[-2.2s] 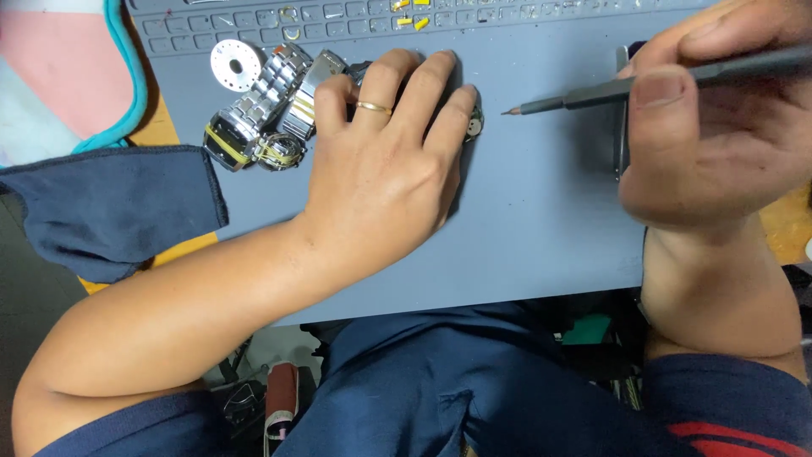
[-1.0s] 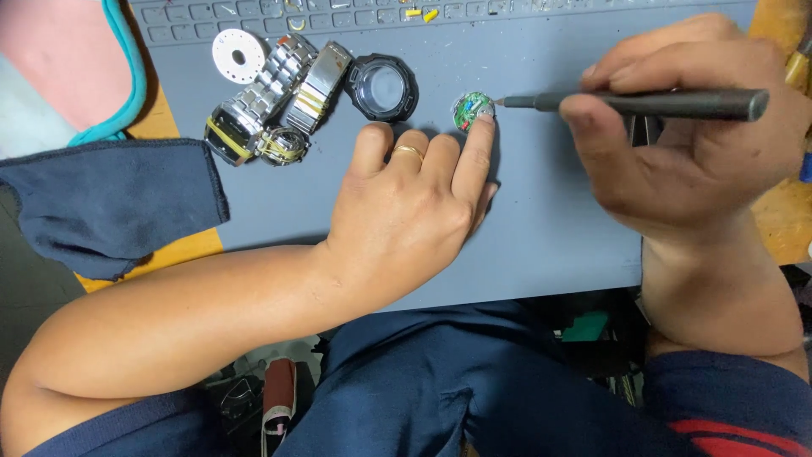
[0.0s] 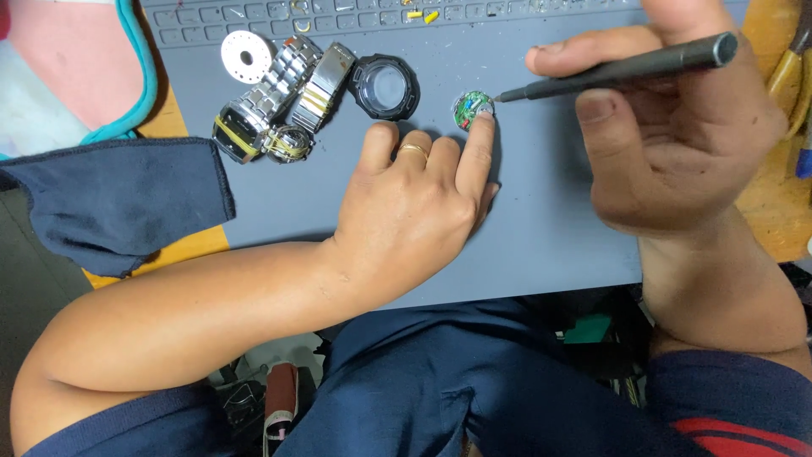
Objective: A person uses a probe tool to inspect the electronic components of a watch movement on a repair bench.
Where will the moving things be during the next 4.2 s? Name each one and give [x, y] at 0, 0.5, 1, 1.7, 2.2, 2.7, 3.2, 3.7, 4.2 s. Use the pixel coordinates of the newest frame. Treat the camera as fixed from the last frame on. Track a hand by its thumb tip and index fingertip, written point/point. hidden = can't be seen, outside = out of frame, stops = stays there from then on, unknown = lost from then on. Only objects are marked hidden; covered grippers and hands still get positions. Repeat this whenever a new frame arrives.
dark grey precision screwdriver probe: [622, 72] [624, 82] [620, 74] [621, 67] [626, 55] [622, 66] [619, 59] [658, 41] [642, 39]
right hand: [595, 89]/outside [581, 103]/outside [583, 100]/outside [588, 91]/outside [584, 80]/outside [571, 88]/outside [573, 83]/outside [609, 54]/outside [598, 58]/outside

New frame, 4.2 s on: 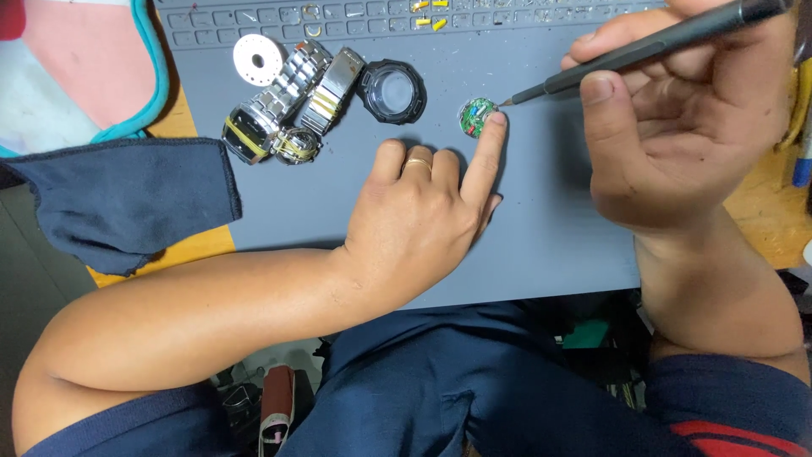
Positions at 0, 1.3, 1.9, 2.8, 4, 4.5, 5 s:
dark grey precision screwdriver probe: [644, 51] [611, 103] [513, 108] [487, 129] [591, 184] stops
metal tweezers: hidden hidden hidden hidden [615, 120] [590, 44] [580, 66]
left hand: [493, 191]/[498, 118] [491, 188]/[496, 127] [484, 191]/[494, 128] [471, 191]/[492, 132] [499, 232]/[480, 192] [507, 226]/[488, 189] [501, 190]/[491, 112]
right hand: [602, 67]/[671, 12] [578, 85]/[589, 66] [506, 104]/[478, 68] [512, 124]/[462, 94] [617, 162]/[639, 164] [605, 26]/[597, 37] [529, 77]/[532, 60]

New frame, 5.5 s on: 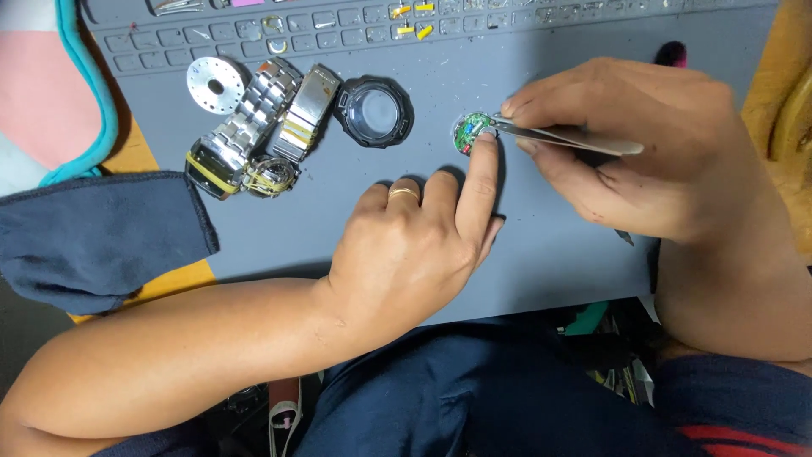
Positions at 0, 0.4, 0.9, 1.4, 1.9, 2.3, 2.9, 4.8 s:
left hand: [498, 211]/[482, 135] [494, 210]/[482, 137] [492, 209]/[482, 135] [489, 210]/[479, 137] [491, 209]/[481, 136] [492, 207]/[482, 137] [488, 211]/[482, 137] [481, 210]/[477, 148]
right hand: [518, 124]/[521, 124] [520, 126]/[509, 120] [523, 122]/[510, 123] [524, 110]/[513, 123] [536, 106]/[512, 123] [536, 102]/[516, 117] [541, 107]/[522, 129] unknown

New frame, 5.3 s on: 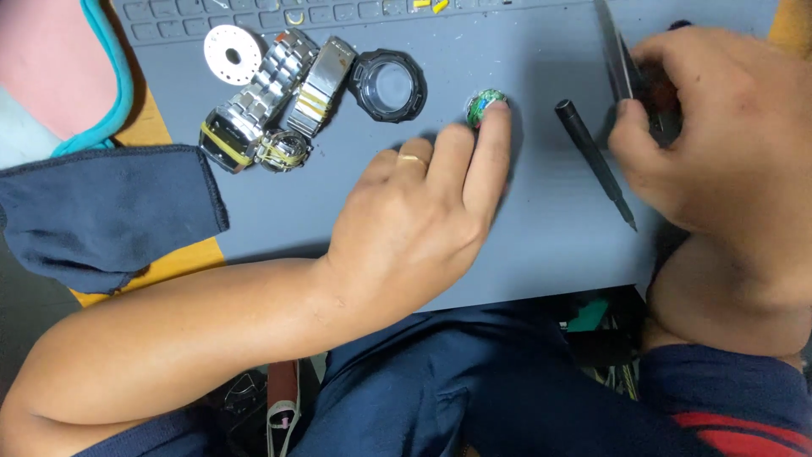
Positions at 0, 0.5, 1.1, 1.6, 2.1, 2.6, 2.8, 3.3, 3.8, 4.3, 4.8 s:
dark grey precision screwdriver probe: [595, 161] [592, 145] [680, 75] [684, 108] [672, 128] [667, 123] [672, 126] [656, 139] [634, 164] [637, 159] [660, 140]
metal tweezers: [619, 66] [631, 49] stops
left hand: [484, 157]/[500, 100] [563, 429]/[531, 424] unknown
right hand: [631, 102]/[638, 74] [581, 163]/[616, 135] [661, 84]/[688, 36] [638, 97]/[667, 77] [613, 134]/[637, 88] [612, 127]/[638, 86] [611, 132]/[646, 83] [603, 152]/[618, 106] [578, 169]/[601, 126] [565, 171]/[605, 113] [572, 157]/[622, 105]

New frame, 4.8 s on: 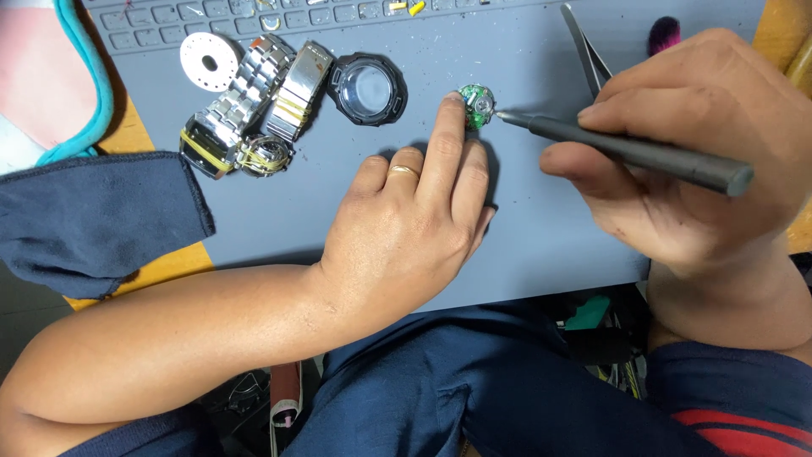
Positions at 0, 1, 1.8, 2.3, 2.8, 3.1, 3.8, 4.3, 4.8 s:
dark grey precision screwdriver probe: [624, 149] [619, 118] [625, 125] [626, 127] [618, 134] [621, 121] [622, 129] stops
left hand: [483, 188]/[459, 147] [485, 196]/[480, 103] [483, 196]/[481, 116] stops
right hand: [537, 167]/[585, 114] [569, 126]/[610, 46] [560, 147]/[608, 60] [555, 145]/[599, 70] [556, 149]/[603, 70] [585, 137]/[659, 35] [561, 133]/[593, 78] [559, 133]/[613, 73] [554, 139]/[583, 92]

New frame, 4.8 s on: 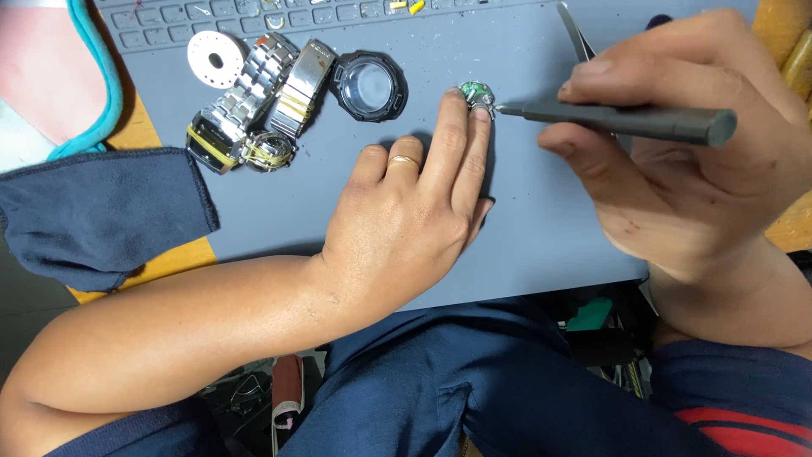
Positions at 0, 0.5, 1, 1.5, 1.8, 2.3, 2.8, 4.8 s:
dark grey precision screwdriver probe: [618, 119] [618, 111] [613, 123] [619, 105] [614, 115] [612, 114] [616, 108] outside
left hand: [485, 190]/[480, 110] [485, 191]/[481, 108] [485, 190]/[481, 109] [485, 190]/[483, 107] [484, 192]/[481, 106] [486, 192]/[482, 106] [487, 192]/[482, 106] [475, 88]/outside
right hand: [550, 130]/[579, 84] [548, 114]/[594, 51] [545, 126]/[588, 46] [558, 115]/[609, 38] [539, 124]/[579, 60] [544, 124]/[593, 49] [552, 120]/[606, 33] outside

